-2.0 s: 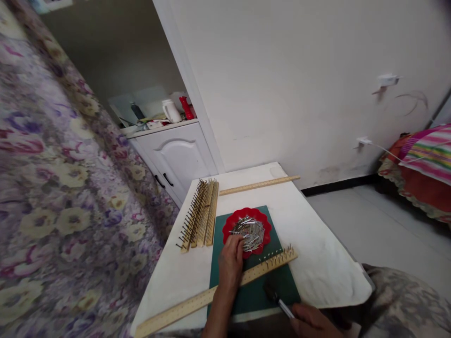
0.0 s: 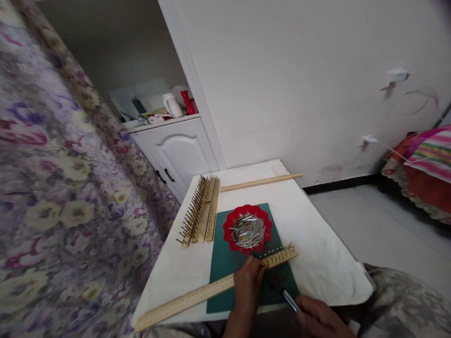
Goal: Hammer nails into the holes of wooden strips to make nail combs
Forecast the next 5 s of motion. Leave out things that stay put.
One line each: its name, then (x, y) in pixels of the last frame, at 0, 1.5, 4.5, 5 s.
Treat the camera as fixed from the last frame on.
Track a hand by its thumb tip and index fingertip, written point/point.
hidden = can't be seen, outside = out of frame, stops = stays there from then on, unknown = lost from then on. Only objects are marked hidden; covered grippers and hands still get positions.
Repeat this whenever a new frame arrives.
left hand: (262, 266)/(264, 272) (259, 268)/(263, 272) (250, 268)/(254, 272) (255, 261)/(258, 264)

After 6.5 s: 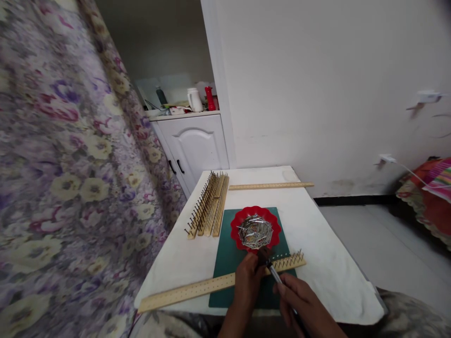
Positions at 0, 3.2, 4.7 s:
hammer with metal shaft: (278, 280) (299, 318) (313, 319)
steel nail: hidden (265, 251) (278, 264)
left hand: (262, 267)/(268, 261) (263, 256)/(264, 261) (277, 263)/(278, 268)
right hand: (276, 283)/(280, 299) (307, 332)/outside (318, 326)/outside

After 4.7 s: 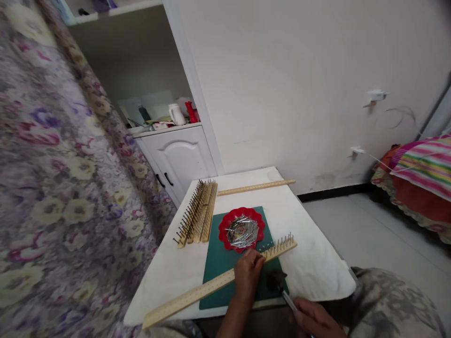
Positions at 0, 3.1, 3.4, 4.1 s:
steel nail: hidden (246, 251) (252, 253) (256, 253)
left hand: (261, 258)/(262, 262) (245, 256)/(245, 259) (252, 258)/(252, 258) (255, 253)/(257, 260)

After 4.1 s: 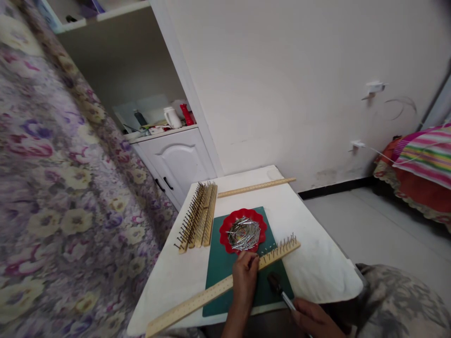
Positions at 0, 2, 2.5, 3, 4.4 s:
left hand: (257, 257)/(260, 263) (233, 247)/(236, 249) (234, 248)/(235, 249) (236, 248)/(240, 251) (258, 264)/(261, 269)

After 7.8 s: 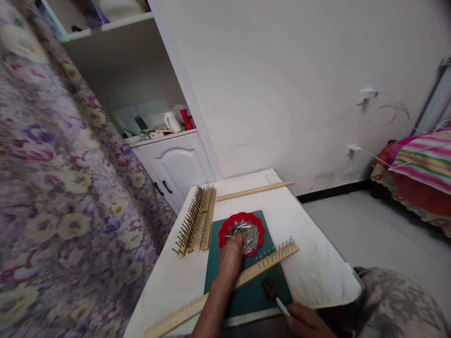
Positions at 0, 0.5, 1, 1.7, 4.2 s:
hammer with metal shaft: (282, 307) (284, 307) (285, 309) (271, 280) hidden
left hand: (241, 244)/(244, 244) (251, 261)/(252, 264) (252, 263)/(255, 267) (252, 266)/(256, 268) (237, 252)/(242, 253)
right hand: (285, 317)/(286, 330) (285, 314)/(288, 329) (287, 315)/(289, 331) (269, 283)/(271, 297) unknown

